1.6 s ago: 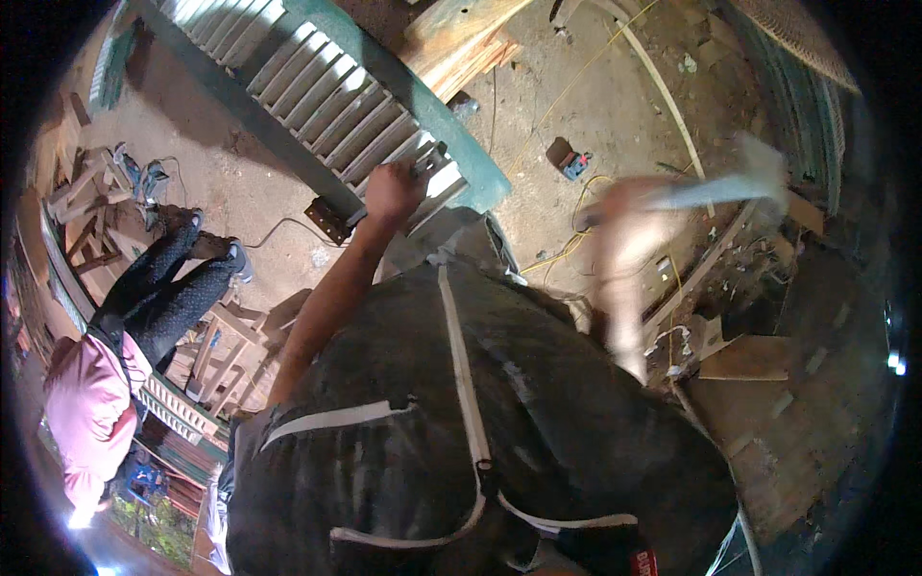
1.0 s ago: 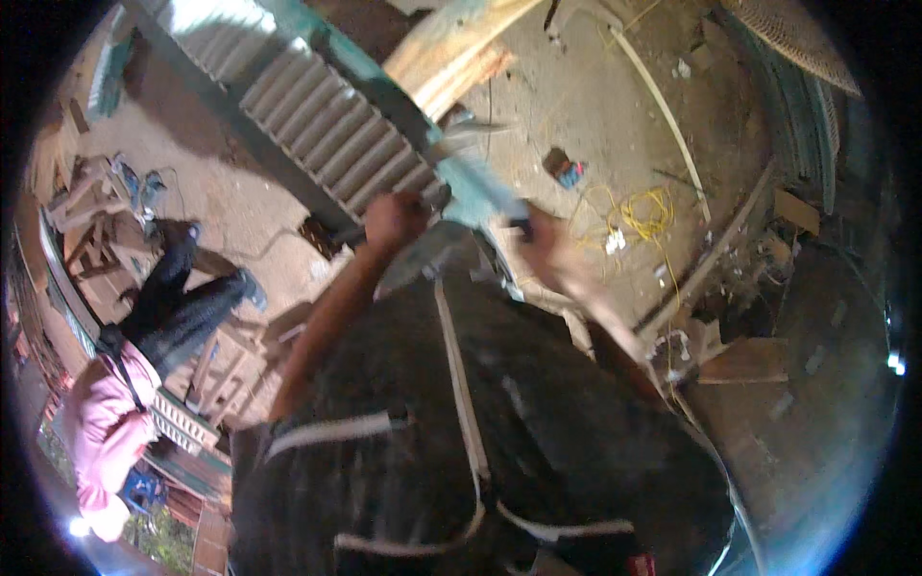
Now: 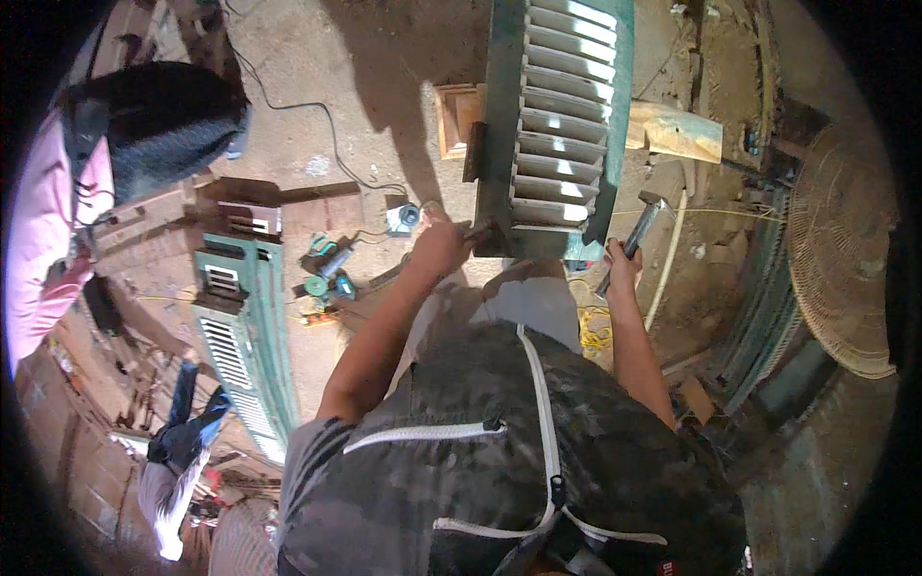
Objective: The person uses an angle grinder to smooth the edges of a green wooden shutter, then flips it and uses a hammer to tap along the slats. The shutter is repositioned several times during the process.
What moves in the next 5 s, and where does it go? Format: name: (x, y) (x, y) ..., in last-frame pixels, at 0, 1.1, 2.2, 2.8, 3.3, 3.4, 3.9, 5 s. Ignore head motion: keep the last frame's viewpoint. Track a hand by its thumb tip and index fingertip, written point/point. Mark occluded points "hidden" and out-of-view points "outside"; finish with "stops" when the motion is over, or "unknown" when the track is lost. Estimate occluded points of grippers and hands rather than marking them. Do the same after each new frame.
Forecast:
green louvered wooden shutter: (565, 72) (557, 43) (569, 59) (588, 40) stops
claw hammer with gray handle: (638, 230) (640, 255) (629, 270) (659, 253) (698, 295) (732, 315) (636, 269) (761, 341)
dark metal pry bar: (473, 235) (463, 285) (465, 282) (598, 286) (557, 193) (558, 198) (566, 197) (553, 184)
left hand: (478, 240)/(464, 235) (516, 266)/(507, 232) (508, 264)/(498, 239) (591, 293)/(585, 273) (587, 214)/(585, 202) (586, 213)/(590, 199) (575, 204)/(575, 191) (548, 194)/(554, 181)
right hand: (614, 239)/(620, 244) (650, 239)/(635, 243) (639, 238)/(627, 241) (639, 265)/(638, 270) (673, 314)/(668, 316) (710, 327)/(705, 323) (632, 314)/(636, 297) (714, 343)/(712, 340)

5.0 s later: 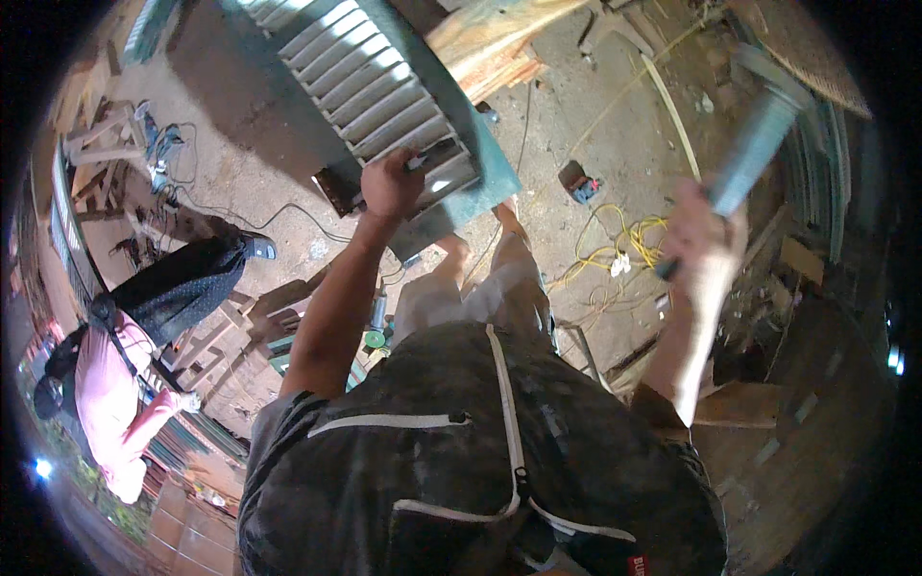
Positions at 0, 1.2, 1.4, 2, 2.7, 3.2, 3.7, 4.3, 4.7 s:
claw hammer with gray handle: (749, 151) (513, 126) (517, 122) (430, 214) (451, 167) (535, 108) (552, 90) (527, 97) (542, 107)
dark metal pry bar: (418, 158) (339, 305) (328, 347) (319, 327) (339, 327) (337, 336) hidden hidden hidden
left hand: (419, 170)/(417, 155) (350, 314)/(348, 305) (333, 341)/(336, 343) (322, 322)/(329, 330) (342, 326)/(350, 327) (341, 334)/(348, 339) (301, 271)/(302, 266) (408, 182)/(430, 166) (412, 185)/(410, 156)
right hand: (674, 198)/(680, 195) (497, 156)/(507, 152) (503, 153)/(515, 151) (429, 226)/(431, 196) (445, 200)/(458, 194) (530, 148)/(541, 138) (561, 157)/(556, 122) (520, 154)/(531, 142) (536, 159)/(540, 144)

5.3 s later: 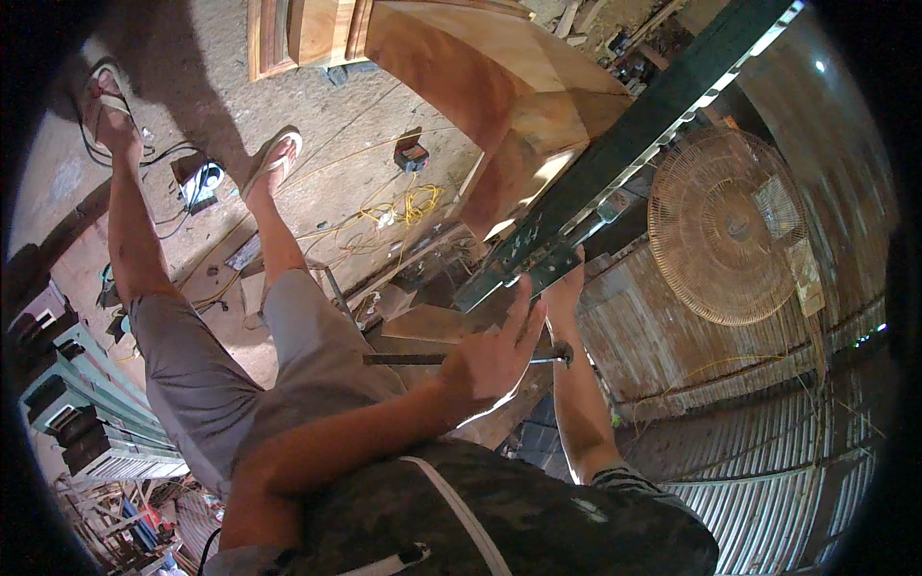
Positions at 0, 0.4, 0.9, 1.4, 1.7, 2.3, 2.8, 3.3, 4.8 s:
claw hammer with gray handle: (594, 223) (592, 224) (570, 220) (533, 200) (523, 178) (489, 314) (375, 286) (407, 220) (369, 132)
dark metal pry bar: (464, 359) (457, 355) (448, 358) (353, 374) (466, 388) (721, 172) (674, 193) (649, 235) (606, 234)
left hand: (513, 345)/(538, 304) (505, 350)/(526, 314) (515, 369)/(517, 355) (481, 379)/(452, 349) (557, 312)/(525, 276) (638, 109)/(644, 119) (610, 114)/(611, 119) (637, 123)/(641, 119) (555, 211)/(572, 193)
right hand: (552, 257)/(556, 239) (552, 259)/(557, 240) (543, 239)/(549, 234) (516, 222)/(527, 216) (507, 212)/(522, 200) (483, 349)/(447, 360) (394, 261)/(369, 266) (459, 210)/(438, 186) (430, 114)/(415, 110)

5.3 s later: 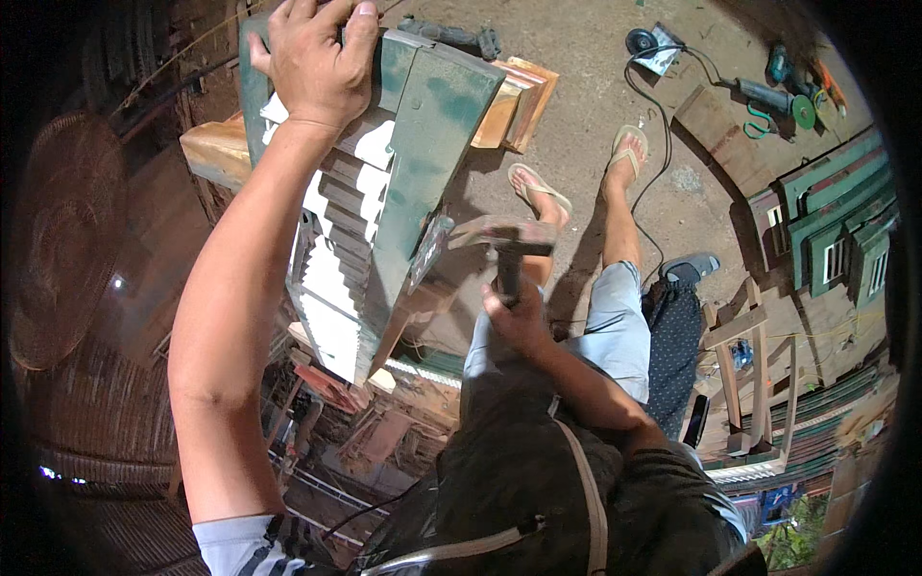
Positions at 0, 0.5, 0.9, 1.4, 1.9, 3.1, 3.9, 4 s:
green louvered wooden shutter: (353, 252) (347, 244) (344, 251) (344, 251) (362, 280) stops
claw hammer with gray handle: (509, 266) (483, 250) (494, 228) (540, 224) (542, 240) (471, 218) (490, 217) (490, 216)
left hand: (370, 10)/(367, 17) (353, 13)/(361, 2) (363, 13)/(359, 1) (370, 22)/(368, 21) (376, 77)/(344, 17) (403, 249)/(381, 256) (372, 202)/(357, 173) (375, 153)/(364, 120)
right hand: (486, 288)/(493, 287) (474, 274)/(490, 252) (499, 257)/(509, 246) (508, 261)/(516, 257) (521, 279)/(517, 272) (470, 261)/(491, 257) (487, 261)/(497, 260) (491, 262)/(495, 270)

